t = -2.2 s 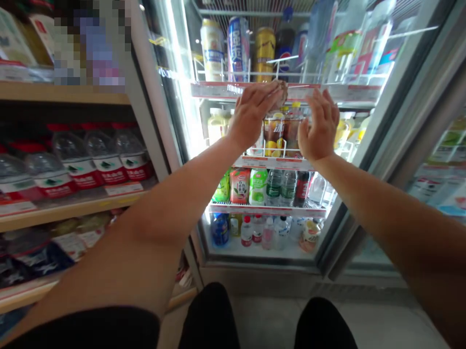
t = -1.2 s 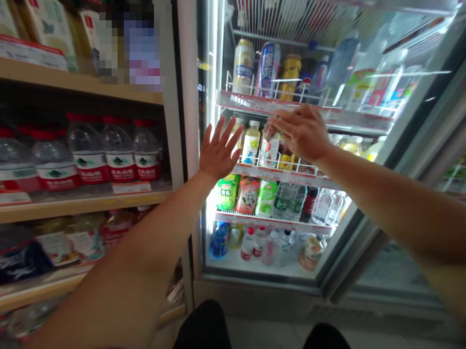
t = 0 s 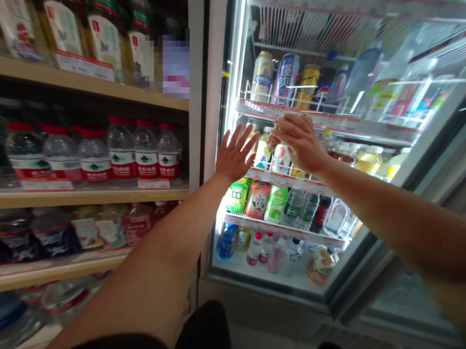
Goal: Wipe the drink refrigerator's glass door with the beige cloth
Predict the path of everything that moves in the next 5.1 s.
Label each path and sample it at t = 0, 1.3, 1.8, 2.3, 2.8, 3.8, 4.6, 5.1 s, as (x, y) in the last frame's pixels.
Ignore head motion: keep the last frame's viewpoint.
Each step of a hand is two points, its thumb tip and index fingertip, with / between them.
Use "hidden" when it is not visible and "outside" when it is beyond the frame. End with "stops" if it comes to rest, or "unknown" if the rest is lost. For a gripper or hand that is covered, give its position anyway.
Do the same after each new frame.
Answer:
beige cloth: (284, 128) (284, 116) (290, 109) (289, 123) (291, 134) (342, 119) (360, 137) (369, 148)
right hand: (284, 137)/(270, 130) (288, 126)/(273, 117) (293, 125)/(281, 111) (287, 129)/(274, 122) (294, 141)/(280, 134) (347, 132)/(334, 118) (367, 150)/(357, 133) (374, 165)/(370, 146)

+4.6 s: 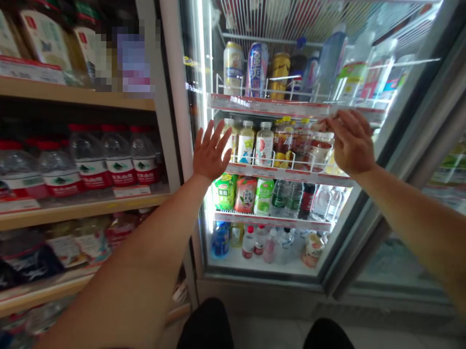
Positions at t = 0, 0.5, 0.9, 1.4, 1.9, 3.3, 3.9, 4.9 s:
beige cloth: (329, 123) (339, 134) (306, 149) (251, 134) (228, 133) (255, 116) (264, 124) (269, 104)
left hand: (230, 149)/(229, 130) (230, 149)/(230, 130) (230, 150)/(231, 130) (229, 150)/(228, 128) (229, 152)/(232, 134) (254, 131)/(260, 109) (265, 134)/(275, 123) (269, 127)/(283, 112)
right hand: (337, 135)/(326, 120) (344, 149)/(339, 131) (314, 162)/(307, 146) (262, 146)/(249, 129) (241, 147)/(230, 114) (306, 160)/(300, 140) stops

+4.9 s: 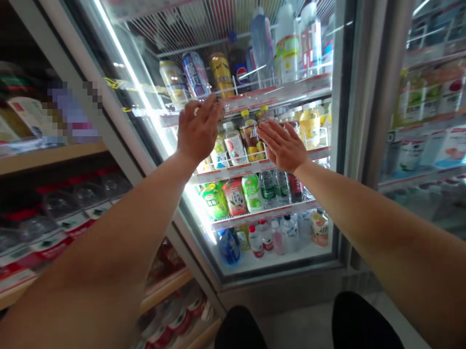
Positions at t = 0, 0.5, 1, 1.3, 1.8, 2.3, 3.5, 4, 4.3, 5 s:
beige cloth: (208, 108) (208, 116) (201, 117) (222, 140) (208, 123) (201, 126) (214, 159) (187, 150) (194, 171) (171, 154)
left hand: (218, 129)/(226, 110) (212, 131)/(221, 112) (207, 134)/(212, 113) (223, 152)/(237, 140) (213, 138)/(223, 119) (210, 144)/(214, 124) (211, 168)/(225, 158) (190, 164)/(198, 148) (191, 180)/(201, 170) (178, 167)/(172, 151)

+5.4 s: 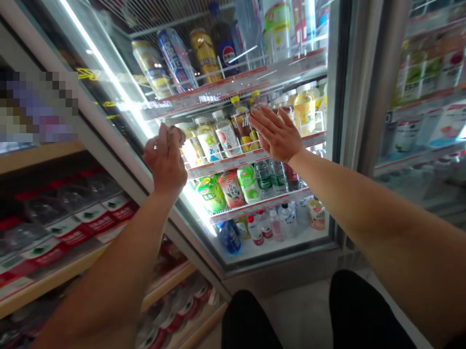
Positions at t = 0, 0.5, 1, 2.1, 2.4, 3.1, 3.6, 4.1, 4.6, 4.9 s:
beige cloth: (172, 138) (187, 127) (197, 109) (249, 144) (260, 154) (246, 158) (237, 157) (222, 154) (223, 179) (218, 164)
left hand: (180, 154)/(178, 134) (194, 142)/(195, 122) (201, 126)/(200, 100) (201, 172)/(188, 153) (201, 174)/(188, 157) stops
right hand: (262, 135)/(245, 116) (262, 135)/(246, 118) (262, 136)/(245, 118) (264, 144)/(249, 127) (277, 158)/(261, 149) (254, 162)/(240, 164) (242, 165)/(230, 163) (228, 166)/(218, 161) (229, 184)/(221, 186) (226, 175)/(214, 175)

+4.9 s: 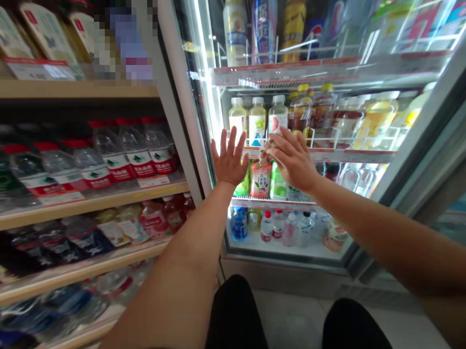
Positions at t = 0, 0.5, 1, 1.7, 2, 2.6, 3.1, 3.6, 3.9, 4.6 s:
beige cloth: (272, 147) (262, 168) (266, 174) (279, 172) (294, 156) (268, 174) (271, 149) (271, 142) (281, 159) (326, 178)
right hand: (276, 161)/(263, 158) (265, 177)/(252, 173) (271, 184)/(257, 181) (282, 180)/(269, 175) (299, 170)/(282, 159) (275, 181)/(259, 172) (274, 164)/(262, 160) (273, 157)/(262, 149) (285, 174)/(269, 168) (338, 179)/(320, 173)

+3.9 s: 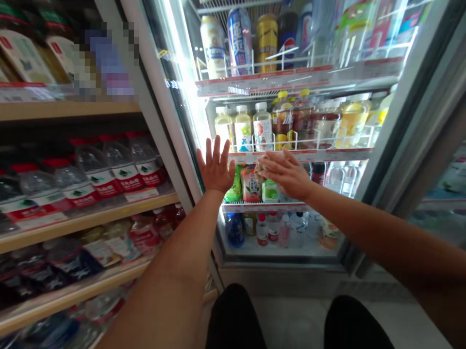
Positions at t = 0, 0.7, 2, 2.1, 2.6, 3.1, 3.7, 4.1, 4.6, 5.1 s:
beige cloth: (267, 164) (311, 178) (260, 141) (254, 115) (240, 147) (243, 143) (246, 146) (250, 118) (275, 130) (274, 125)
left hand: (234, 161)/(228, 141) (233, 161)/(228, 141) (233, 161)/(229, 142) (233, 161)/(229, 142) (233, 160)/(229, 142) (243, 142)/(231, 128) (246, 158)/(254, 139) (239, 131)/(251, 115) (255, 136)/(272, 122) (254, 133)/(273, 120)
right hand: (272, 177)/(255, 174) (322, 178)/(304, 175) (263, 146)/(246, 137) (260, 134)/(243, 121) (252, 159)/(229, 147) (245, 147)/(242, 144) (295, 149)/(293, 128) stops

